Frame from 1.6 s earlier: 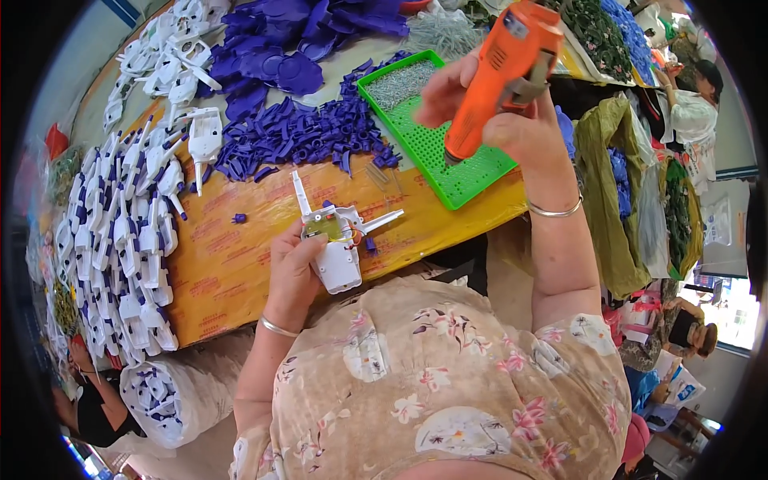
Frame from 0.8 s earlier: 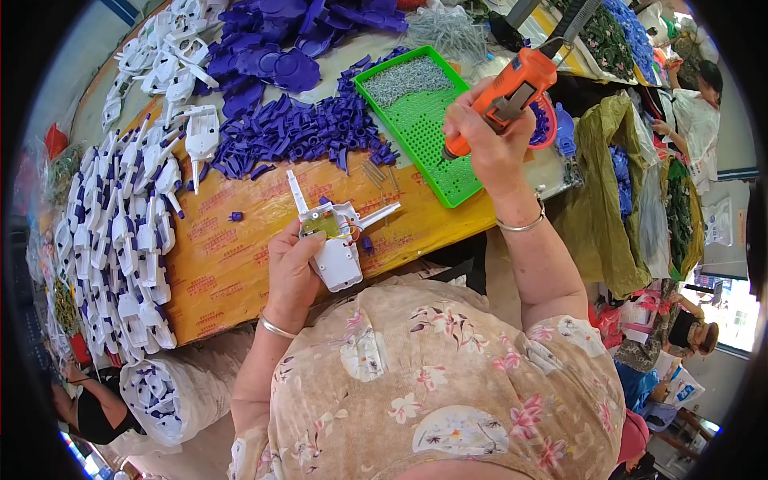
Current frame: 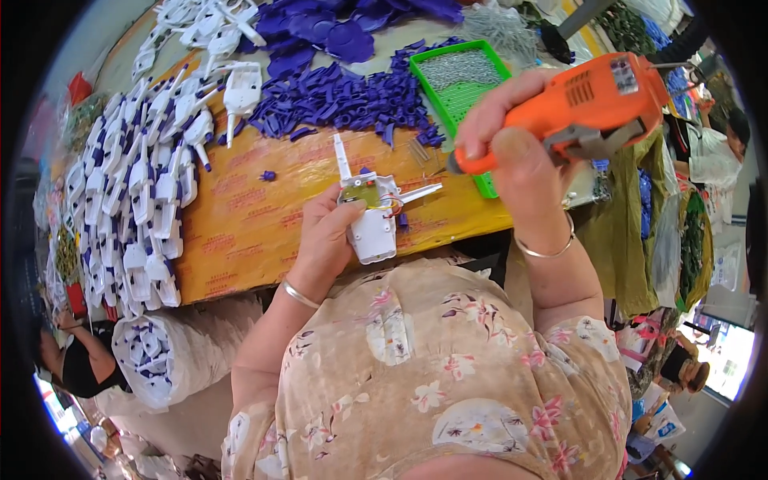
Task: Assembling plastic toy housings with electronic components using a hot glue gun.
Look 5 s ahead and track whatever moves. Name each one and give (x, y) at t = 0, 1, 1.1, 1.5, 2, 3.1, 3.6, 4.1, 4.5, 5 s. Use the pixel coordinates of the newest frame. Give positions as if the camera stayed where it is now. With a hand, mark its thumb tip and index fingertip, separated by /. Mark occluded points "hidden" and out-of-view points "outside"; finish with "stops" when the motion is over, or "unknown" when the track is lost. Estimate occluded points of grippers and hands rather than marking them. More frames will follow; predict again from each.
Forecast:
orange electric screwdriver: (574, 114) (480, 118) (477, 119) (456, 128) (473, 13) stops
white plastic housing with circuit board: (368, 217) (369, 220) (369, 220) (369, 222) (362, 220) (357, 228) stops
left hand: (361, 205)/(372, 181) (364, 205)/(375, 183) (364, 205)/(375, 184) (361, 204)/(371, 184) (352, 208)/(363, 179) (327, 201)/(339, 185) (332, 203)/(339, 187) (343, 202)/(334, 181) (338, 199)/(328, 181) (339, 196)/(333, 178)
right hand: (487, 138)/(499, 107) (364, 175)/(394, 147) (365, 174)/(392, 154) (354, 181)/(381, 171) (398, 186)/(407, 149) (363, 198)/(355, 186) stops

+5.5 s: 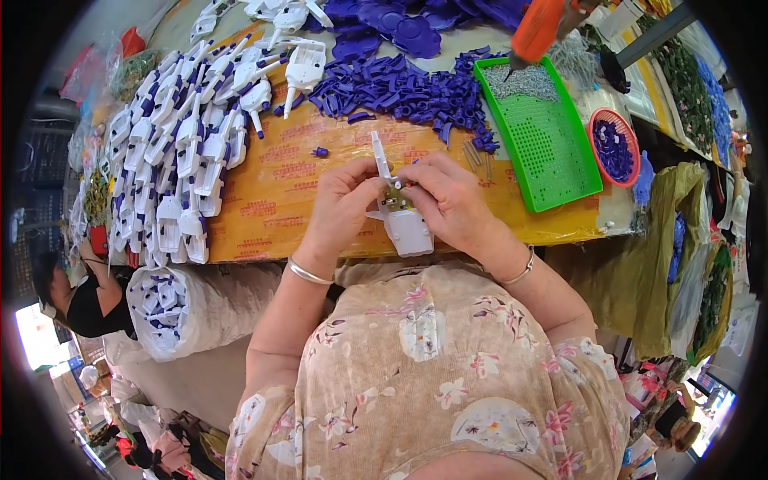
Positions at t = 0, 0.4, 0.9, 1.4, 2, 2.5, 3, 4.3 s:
white plastic housing with circuit board: (403, 216) (388, 217) (392, 220) (406, 227) (413, 231) (413, 231) (416, 234) (410, 237)
left hand: (383, 179)/(393, 167) (361, 178)/(369, 172) (361, 172)/(375, 176) (384, 175)/(399, 180) (393, 180)/(409, 182) (396, 179)/(410, 181) (398, 186)/(410, 181) (387, 191)/(400, 194)
right hand: (412, 189)/(406, 174) (490, 161)/(488, 154) (474, 199)/(467, 189) (398, 172)/(396, 173) (398, 166)/(409, 175) (395, 166)/(406, 172) (391, 172)/(404, 177) (533, 113)/(598, 97)

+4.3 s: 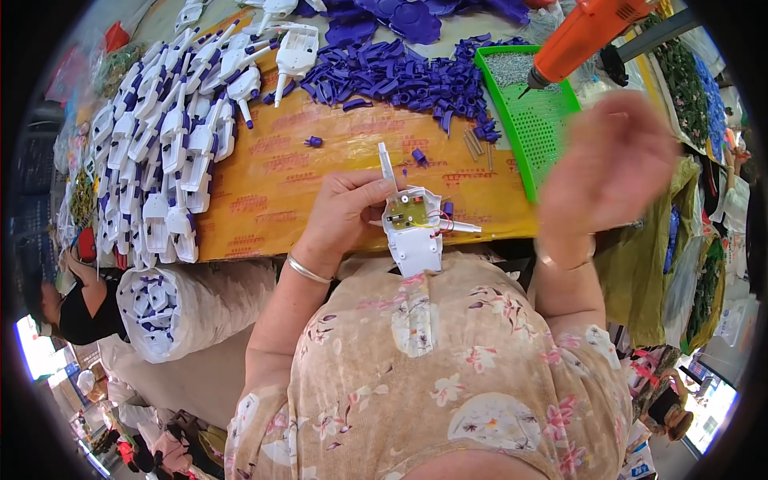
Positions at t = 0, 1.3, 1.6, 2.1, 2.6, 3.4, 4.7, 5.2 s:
orange electric screwdriver: (586, 34) (636, 120) (634, 124) (631, 124) (647, 154) (535, 137) (536, 124) (524, 121)
left hand: (388, 183)/(400, 185) (380, 185)/(392, 187) (378, 188)/(388, 187) (383, 187)/(393, 184) (398, 185)/(407, 188) (402, 182)/(411, 183) (404, 177)/(414, 184) (402, 174)/(412, 180)
right hand: (551, 110)/(616, 100) (600, 107)/(604, 110) (598, 110)/(601, 113) (596, 111)/(600, 115) (602, 145)/(597, 142) (404, 230)/(446, 129) (424, 197)/(453, 122) (407, 176)/(443, 135)

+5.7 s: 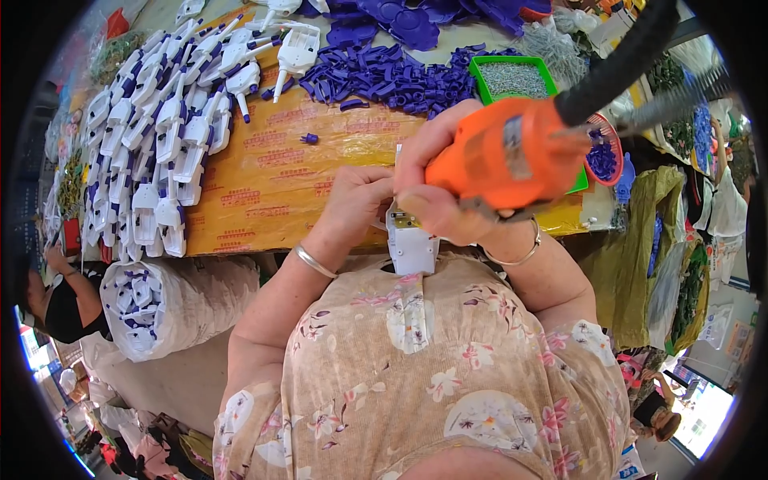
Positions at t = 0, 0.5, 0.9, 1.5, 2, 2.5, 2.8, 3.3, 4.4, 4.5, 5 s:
orange electric screwdriver: (504, 154) (567, 15) stops
white plastic housing with circuit board: (412, 235) (403, 219) (364, 213) (369, 213) (369, 215) (366, 217) (364, 221) (361, 222) (362, 226) stops
small purple plastic piece: (413, 158) (413, 158) (404, 161) (389, 165) (386, 174) (383, 178) (385, 180) (383, 184) (389, 192) stops
left hand: (403, 178)/(411, 190) (399, 211)/(407, 178) (366, 192)/(378, 180) (372, 188)/(385, 173) (372, 195)/(385, 179) (369, 196)/(382, 179) (367, 197)/(382, 179) (369, 202)/(382, 184) stops
right hand: (409, 199)/(427, 156) (594, 134)/(603, 86) (407, 158)/(410, 147) (396, 159)/(383, 154) (394, 168)/(380, 164) (392, 171)/(384, 167) (394, 171)/(382, 165) (394, 174)/(387, 168) (398, 183)/(389, 181) stops

